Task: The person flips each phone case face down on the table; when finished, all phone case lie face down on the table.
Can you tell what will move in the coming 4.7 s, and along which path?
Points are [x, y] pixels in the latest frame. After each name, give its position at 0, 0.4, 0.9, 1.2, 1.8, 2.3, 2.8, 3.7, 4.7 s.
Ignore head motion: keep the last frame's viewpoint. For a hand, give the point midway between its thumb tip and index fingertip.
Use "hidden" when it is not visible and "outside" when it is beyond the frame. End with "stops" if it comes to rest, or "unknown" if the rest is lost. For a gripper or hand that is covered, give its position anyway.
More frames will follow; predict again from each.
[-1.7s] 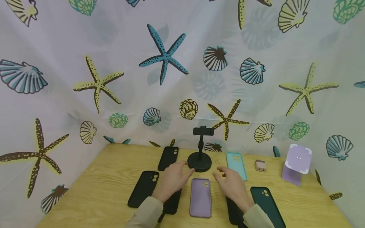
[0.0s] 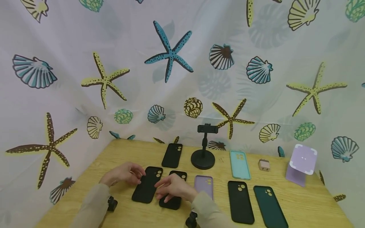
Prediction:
left hand: [138, 171] [137, 174] [136, 173] [136, 170] [139, 161] [142, 160] [144, 162] [140, 168] [140, 168]
right hand: [149, 181] [147, 182] [147, 182] [146, 182] [140, 180] [136, 178] [138, 176] [145, 175] [146, 179]

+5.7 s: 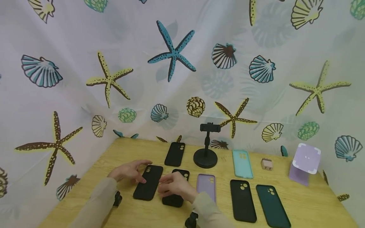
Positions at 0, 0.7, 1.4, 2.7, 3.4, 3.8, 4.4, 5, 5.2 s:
left hand: [144, 166] [157, 164] [164, 174] [164, 163] [170, 160] [169, 161] [170, 165] [169, 169] [168, 170]
right hand: [152, 177] [175, 179] [176, 180] [171, 179] [167, 175] [167, 174] [172, 170] [175, 170] [177, 173]

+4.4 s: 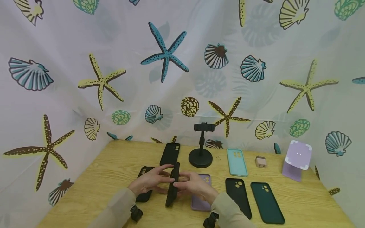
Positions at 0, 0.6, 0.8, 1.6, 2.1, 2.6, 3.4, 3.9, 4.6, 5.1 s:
left hand: [165, 166] [165, 170] [164, 171] [160, 171] [159, 170] [159, 162] [153, 153] [155, 153] [156, 149] [160, 147]
right hand: [167, 171] [171, 170] [172, 174] [172, 179] [172, 177] [170, 168] [168, 158] [167, 159] [166, 159] [164, 154]

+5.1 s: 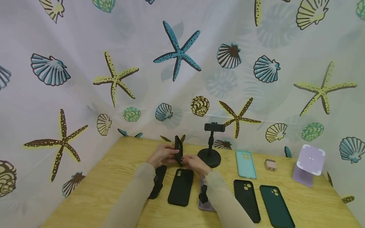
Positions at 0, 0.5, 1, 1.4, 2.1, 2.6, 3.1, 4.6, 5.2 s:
lilac phone case: [206, 194] [206, 194] [206, 194] [206, 194] [206, 194] [206, 194] [206, 194] [208, 189] [210, 187]
left hand: [168, 146] [172, 148] [172, 151] [168, 153] [165, 151] [170, 146] [185, 159] [195, 173] [201, 170]
right hand: [173, 152] [174, 149] [177, 147] [178, 151] [178, 155] [180, 151] [192, 161] [203, 183] [202, 177]

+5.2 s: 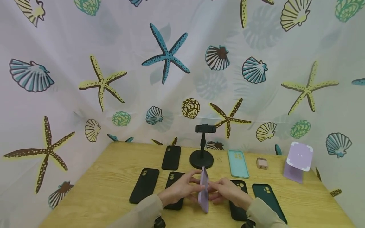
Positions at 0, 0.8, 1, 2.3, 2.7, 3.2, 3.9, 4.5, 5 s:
lilac phone case: [203, 189] [205, 192] [207, 192] [207, 198] stops
left hand: [193, 172] [196, 178] [194, 182] [189, 177] [198, 170] [206, 161] [213, 161] [215, 165] [217, 165]
right hand: [195, 179] [194, 177] [197, 178] [203, 180] [208, 170] [224, 165] [232, 166] stops

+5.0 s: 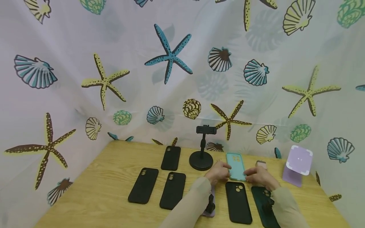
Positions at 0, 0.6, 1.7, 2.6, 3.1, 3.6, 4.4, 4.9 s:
left hand: [217, 166] [214, 160] [224, 161] [221, 167] [219, 167] [219, 167] [216, 170] [215, 181]
right hand: [229, 169] [224, 168] [222, 159] [229, 159] [230, 163] [232, 166] [230, 175] [230, 184]

